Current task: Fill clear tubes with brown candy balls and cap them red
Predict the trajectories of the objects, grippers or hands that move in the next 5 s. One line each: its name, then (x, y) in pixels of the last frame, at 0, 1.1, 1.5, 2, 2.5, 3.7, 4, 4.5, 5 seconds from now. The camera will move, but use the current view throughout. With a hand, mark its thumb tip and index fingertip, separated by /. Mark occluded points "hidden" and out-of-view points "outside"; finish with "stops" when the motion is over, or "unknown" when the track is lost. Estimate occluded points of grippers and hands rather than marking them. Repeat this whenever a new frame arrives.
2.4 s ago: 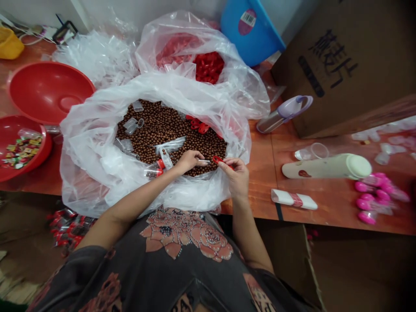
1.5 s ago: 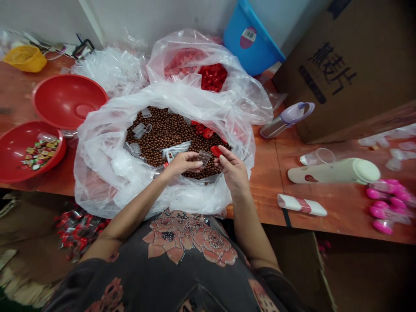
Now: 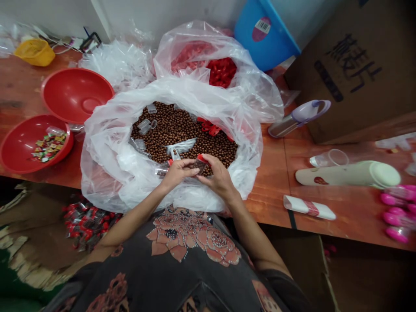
clear candy tube: (203, 167) (197, 173) (198, 171) (193, 177) (194, 177) (165, 169) (168, 172) (59, 174) hidden
red tube cap: (202, 159) (200, 168) (200, 162) (194, 168) (198, 169) (171, 166) (174, 171) (58, 171) hidden
filled candy tube with red cap: (164, 169) (164, 169) (164, 169) (164, 169) (164, 169) (164, 175) (165, 179) (74, 168) hidden
left hand: (200, 171)/(202, 164) (195, 179)/(201, 172) (197, 172)/(200, 165) (194, 160)/(205, 164) (195, 161)/(205, 161) (171, 179)/(171, 164) (169, 182)/(172, 172) (93, 172)/(77, 159) (67, 167)/(63, 163)
right hand: (197, 175)/(201, 155) (201, 176)/(196, 163) (192, 181)/(199, 156) (192, 183)/(192, 165) (205, 168)/(207, 159) (200, 178)/(196, 171) (201, 185)/(196, 181) (184, 185)/(178, 186) (174, 185)/(169, 180)

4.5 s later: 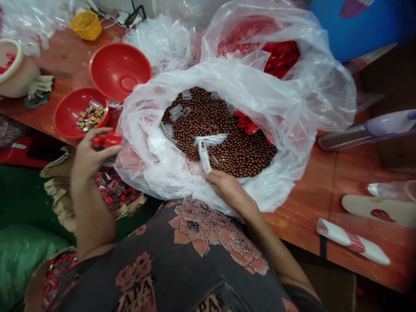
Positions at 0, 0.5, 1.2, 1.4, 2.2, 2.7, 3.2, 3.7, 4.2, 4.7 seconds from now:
clear candy tube: hidden hidden (215, 147) (227, 157) (247, 156) (242, 155) (229, 153) (225, 158) (223, 160) (224, 162)
red tube cap: hidden hidden (243, 134) (252, 136) (281, 162) (269, 161) (252, 157) (238, 157) (244, 157) (233, 157)
left hand: (127, 148)/(114, 133) (106, 138)/(103, 134) (217, 155)/(216, 150) (230, 159)/(228, 157) (249, 164)/(247, 158) (245, 162)/(242, 156) (231, 160)/(231, 153) (224, 165)/(227, 160) (221, 166)/(224, 160) (222, 169)/(226, 162)
right hand: (208, 179)/(200, 179) (196, 176)/(192, 171) (244, 135)/(238, 127) (250, 135)/(245, 130) (281, 164)/(286, 156) (273, 157)/(271, 149) (265, 152)/(273, 142) (234, 164)/(239, 145) (244, 162)/(241, 152) (238, 164)/(235, 154)

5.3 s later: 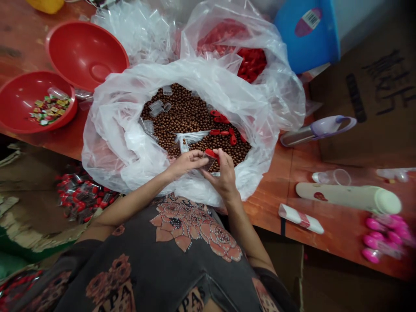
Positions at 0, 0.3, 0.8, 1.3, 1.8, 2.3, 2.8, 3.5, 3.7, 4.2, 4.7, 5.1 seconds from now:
clear candy tube: (208, 162) (203, 168) (201, 167) (202, 171) (175, 155) stops
red tube cap: (211, 153) (206, 160) (208, 160) (205, 164) (194, 160) (186, 156) (178, 153) stops
clear candy tube: hidden hidden hidden hidden (198, 156) (203, 147) (214, 152) (228, 144) (221, 146) (211, 153) stops
red tube cap: (233, 136) (233, 136) (233, 136) (233, 136) (233, 136) (233, 136) (232, 134) (255, 152) (248, 149) (219, 140) (216, 145) (219, 144)
left hand: (209, 159)/(209, 160) (204, 150)/(212, 152) (204, 152)/(212, 151) (208, 153)/(207, 167) (181, 144)/(184, 147) (205, 150)/(206, 147) (218, 153)/(216, 150) (228, 149)/(227, 138) (223, 150)/(223, 142) (210, 157)/(214, 148) (208, 158)/(213, 151) (204, 162)/(211, 149)
right hand: (202, 168)/(219, 151) (197, 173)/(209, 154) (214, 162)/(219, 152) (193, 176)/(204, 154) (203, 160)/(198, 153) (206, 150)/(202, 146) (232, 138)/(230, 132) (254, 151)/(259, 153) (248, 150)/(253, 146) (225, 144)/(225, 131) (223, 149)/(221, 135) (226, 146)/(224, 135)

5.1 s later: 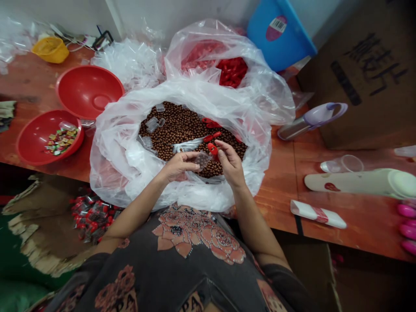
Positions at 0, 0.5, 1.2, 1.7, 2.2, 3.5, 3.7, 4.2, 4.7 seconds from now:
clear candy tube: (203, 160) (204, 162) (205, 163) (203, 160) (204, 163) (196, 170) (196, 171) (194, 176) (184, 167)
red tube cap: (213, 150) (209, 149) (214, 152) (212, 153) (208, 159) (201, 161) (201, 163) (197, 167) (183, 161)
left hand: (201, 168)/(206, 155) (201, 170)/(207, 158) (202, 174)/(208, 160) (201, 165)/(203, 156) (202, 167)/(203, 159) (196, 152)/(209, 152) (192, 149)/(211, 161) (200, 155)/(210, 159) (194, 165)/(194, 157)
right hand: (219, 151)/(215, 141) (217, 151)/(213, 137) (220, 150)/(215, 141) (217, 156)/(213, 150) (213, 163)/(208, 154) (208, 162)/(208, 152) (198, 171)/(201, 153) (190, 187)/(194, 162) (193, 183)/(196, 155)

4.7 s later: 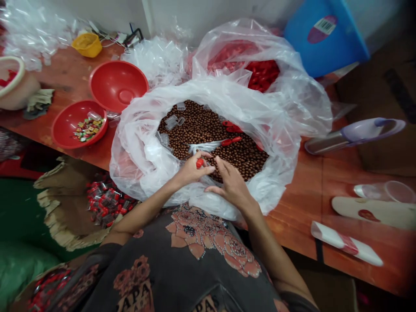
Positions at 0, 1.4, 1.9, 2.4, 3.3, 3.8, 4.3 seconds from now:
clear candy tube: (200, 168) (138, 171) hidden hidden hidden hidden hidden
red tube cap: (200, 162) (137, 168) hidden hidden hidden hidden hidden
clear candy tube: hidden hidden hidden (168, 149) (226, 165) (245, 164) (236, 165)
left hand: (212, 167)/(211, 159) (151, 169)/(148, 155) (105, 158)/(102, 155) (165, 152)/(169, 149) (229, 166)/(228, 166) (250, 168)/(247, 163) (235, 169)/(234, 160)
right hand: (207, 185)/(214, 158) (181, 192)/(181, 161) (199, 177)/(194, 174) (219, 178)/(217, 179) (252, 177)/(246, 176) (272, 173)/(266, 171) (255, 164)/(248, 155)

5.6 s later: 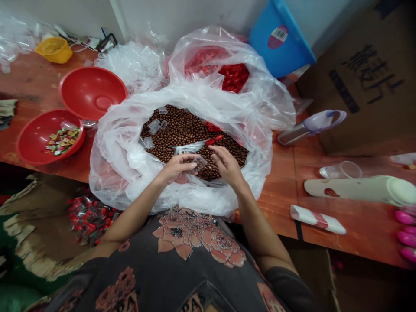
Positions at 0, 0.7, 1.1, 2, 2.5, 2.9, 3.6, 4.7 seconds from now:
clear candy tube: (200, 163) (194, 161) (201, 164) (196, 168) (195, 173) (194, 168) (190, 176) (191, 181)
red tube cap: (214, 140) (211, 145) (209, 159) (201, 162) (200, 170) (200, 164) (199, 171) (192, 172)
left hand: (197, 166)/(200, 158) (196, 163)/(196, 156) (200, 166)/(201, 158) (199, 172)/(200, 161) (198, 177)/(200, 167) (197, 171)/(198, 161) (195, 182)/(196, 171) (194, 166)/(204, 161)
right hand: (214, 155)/(207, 146) (210, 146)/(207, 143) (207, 153)/(204, 149) (202, 174)/(198, 160) (202, 177)/(195, 167) (191, 178)/(196, 155) (201, 182)/(195, 170) (189, 189)/(188, 170)

